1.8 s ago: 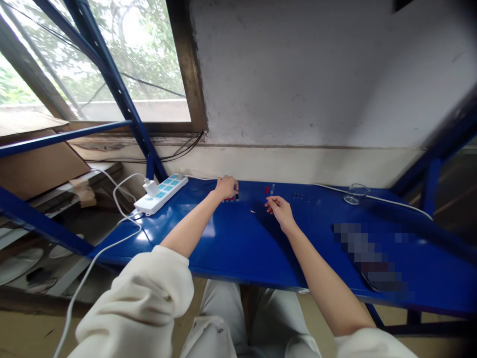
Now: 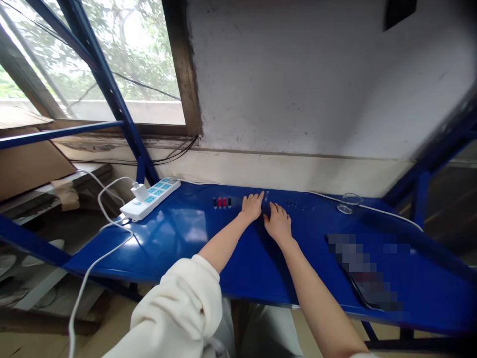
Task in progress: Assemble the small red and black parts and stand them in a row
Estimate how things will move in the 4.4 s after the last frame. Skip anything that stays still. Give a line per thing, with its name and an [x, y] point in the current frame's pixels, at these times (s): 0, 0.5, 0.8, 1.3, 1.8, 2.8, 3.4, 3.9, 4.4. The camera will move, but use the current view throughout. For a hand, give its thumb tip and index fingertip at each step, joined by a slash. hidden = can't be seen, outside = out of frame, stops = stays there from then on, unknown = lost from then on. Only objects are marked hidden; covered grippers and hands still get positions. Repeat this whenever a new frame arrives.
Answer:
small red sleeve: [259, 199] [256, 200] [254, 206] [252, 206] [255, 206] [242, 198] [236, 202] stops
left hand: [260, 201]/[265, 191] [253, 201]/[254, 200] [249, 209]/[249, 208] [249, 208]/[248, 207] [250, 208]/[249, 206] [243, 193]/[245, 194] [235, 200]/[237, 201] [236, 199]/[240, 196] [224, 202]/[227, 203]
right hand: [267, 215]/[270, 203] [262, 212]/[266, 203] [257, 204]/[263, 198] [274, 192]/[272, 189] [276, 196]/[268, 201] [267, 201]/[255, 207] [267, 201]/[256, 207] [268, 201]/[257, 207] [275, 201]/[269, 203]

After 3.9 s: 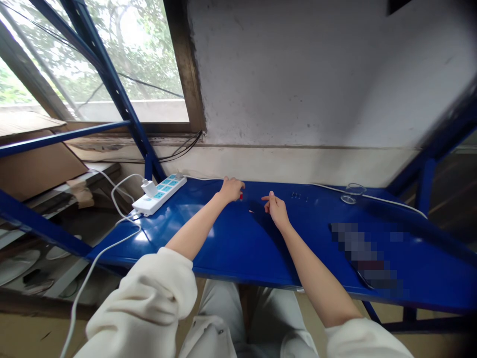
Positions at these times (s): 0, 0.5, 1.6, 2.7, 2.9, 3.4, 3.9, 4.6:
small red sleeve: [241, 197] [241, 196] [241, 196] [241, 196] [241, 196] [241, 195] [256, 199] [260, 179]
left hand: [240, 192]/[244, 190] [230, 194]/[232, 196] [217, 198]/[220, 201] [217, 197]/[221, 200] [218, 197]/[222, 200] [221, 197]/[225, 199] [254, 200]/[256, 197] [258, 185]/[259, 182]
right hand: [272, 192]/[262, 199] [279, 192]/[273, 195] [280, 202]/[276, 203] [257, 205]/[257, 203] [245, 203]/[246, 201] [241, 199]/[243, 201] [259, 201]/[256, 202] [274, 173]/[272, 192]

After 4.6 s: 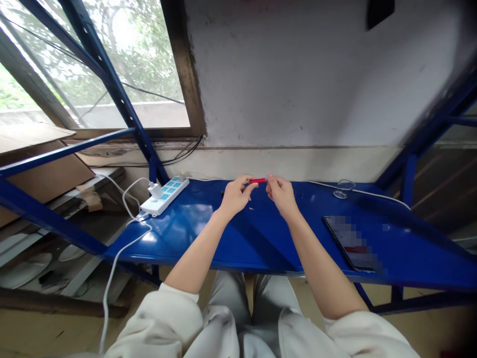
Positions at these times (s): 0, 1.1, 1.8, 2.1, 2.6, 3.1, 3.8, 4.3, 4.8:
small red sleeve: [259, 180] [254, 187] [257, 186] [268, 188] stops
small black sleeve: [236, 195] [236, 195] [236, 195] [236, 195] [236, 195] [236, 195] [245, 196] [252, 198] [254, 198]
small clear tube: [266, 180] hidden hidden hidden hidden [273, 188] stops
left hand: [257, 185]/[257, 182] [252, 184]/[248, 186] [244, 192]/[244, 193] [236, 202]/[237, 206] [236, 205]/[237, 209] [240, 209]/[240, 204] [239, 198]/[238, 191] [251, 198]/[251, 196] [250, 198]/[250, 197]
right hand: [271, 174]/[270, 190] [257, 183]/[257, 185] [257, 190]/[259, 192] [267, 190]/[269, 192] [268, 192]/[269, 192] [271, 196]/[271, 194] [263, 197]/[260, 195] [263, 195]/[262, 205] [262, 195]/[261, 203]

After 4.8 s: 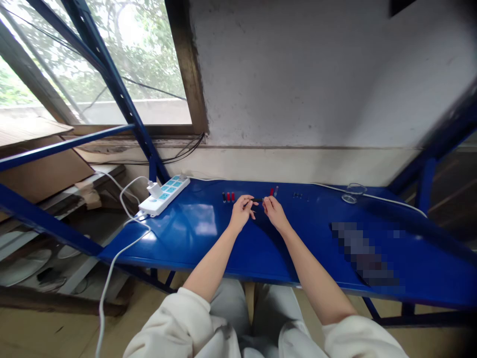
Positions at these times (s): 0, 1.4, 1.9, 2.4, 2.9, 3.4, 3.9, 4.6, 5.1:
small black sleeve: [257, 201] [256, 201] [254, 201] [255, 201] [257, 209] [275, 197] [274, 196] stops
small clear tube: hidden hidden [260, 201] [252, 199] hidden hidden hidden [277, 195] [277, 193]
left hand: [253, 200]/[253, 199] [252, 200]/[252, 201] [248, 197]/[248, 201] [254, 200]/[254, 204] [255, 204]/[255, 206] [257, 210]/[260, 210] [258, 210]/[262, 211] [258, 211]/[261, 211] [238, 205]/[231, 189]
right hand: [266, 198]/[265, 206] [263, 200]/[262, 204] [264, 201]/[262, 203] [259, 202]/[258, 203] [254, 213]/[256, 215] [273, 198]/[274, 199] [272, 197]/[274, 200] [274, 198]/[277, 200] [276, 202]/[279, 203]

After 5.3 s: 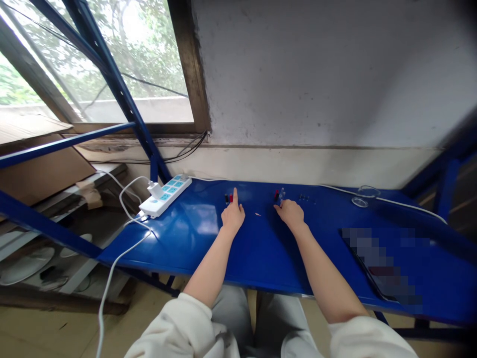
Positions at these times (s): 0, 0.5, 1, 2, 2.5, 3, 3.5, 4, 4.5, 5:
small red sleeve: [247, 201] [256, 204] [253, 203] [251, 203] [272, 201] [277, 200] stops
small red sleeve: [231, 199] [231, 199] [231, 199] [231, 199] [231, 199] [231, 199] [231, 199] [242, 200] [253, 201] [260, 205]
small clear tube: hidden [262, 205] [259, 204] [283, 207] [284, 204] [285, 202] stops
left hand: [241, 206]/[234, 189] [251, 202]/[253, 201] [249, 197]/[250, 203] [256, 205]/[254, 205] [275, 204]/[274, 203] [276, 204]/[274, 204] [262, 202]/[259, 193] [236, 201]/[231, 190] [249, 200]/[249, 199] [257, 204]/[257, 203]
right hand: [276, 206]/[281, 210] [265, 200]/[264, 212] [260, 205]/[260, 205] [282, 212]/[281, 211] [283, 205]/[283, 207] [283, 206]/[283, 207] [284, 209]/[286, 209] [267, 208]/[273, 218] [268, 202]/[266, 209] [267, 202]/[267, 212]

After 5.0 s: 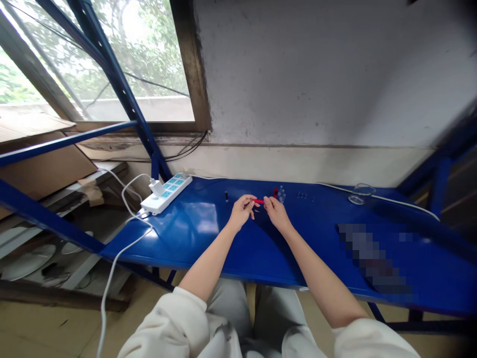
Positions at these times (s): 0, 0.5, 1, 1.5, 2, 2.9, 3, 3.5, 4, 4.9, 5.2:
small red sleeve: [259, 202] [254, 200] [253, 200] [268, 203] [274, 203] stops
small black sleeve: [227, 197] [227, 197] [227, 197] [227, 197] [227, 197] [238, 198] [240, 198] [247, 199] [256, 201] [250, 202] [246, 202]
small clear tube: [259, 200] [260, 202] [259, 202] [284, 205] stops
left hand: [256, 201]/[256, 199] [250, 197]/[250, 197] [255, 200]/[254, 200] [271, 206]/[269, 204] [275, 207]/[273, 208] [232, 196]/[224, 184] [229, 196]/[225, 184] [244, 198]/[243, 196] [253, 201]/[253, 198] [246, 194]/[244, 206] [243, 193]/[241, 206]
right hand: [266, 198]/[266, 208] [263, 202]/[263, 203] [262, 204]/[258, 202] [281, 210]/[282, 209] [281, 208]/[282, 208] [270, 210]/[275, 218] [265, 211]/[270, 218] [264, 202]/[262, 208] [263, 200]/[263, 208] [258, 201]/[257, 210] [257, 205]/[256, 208]

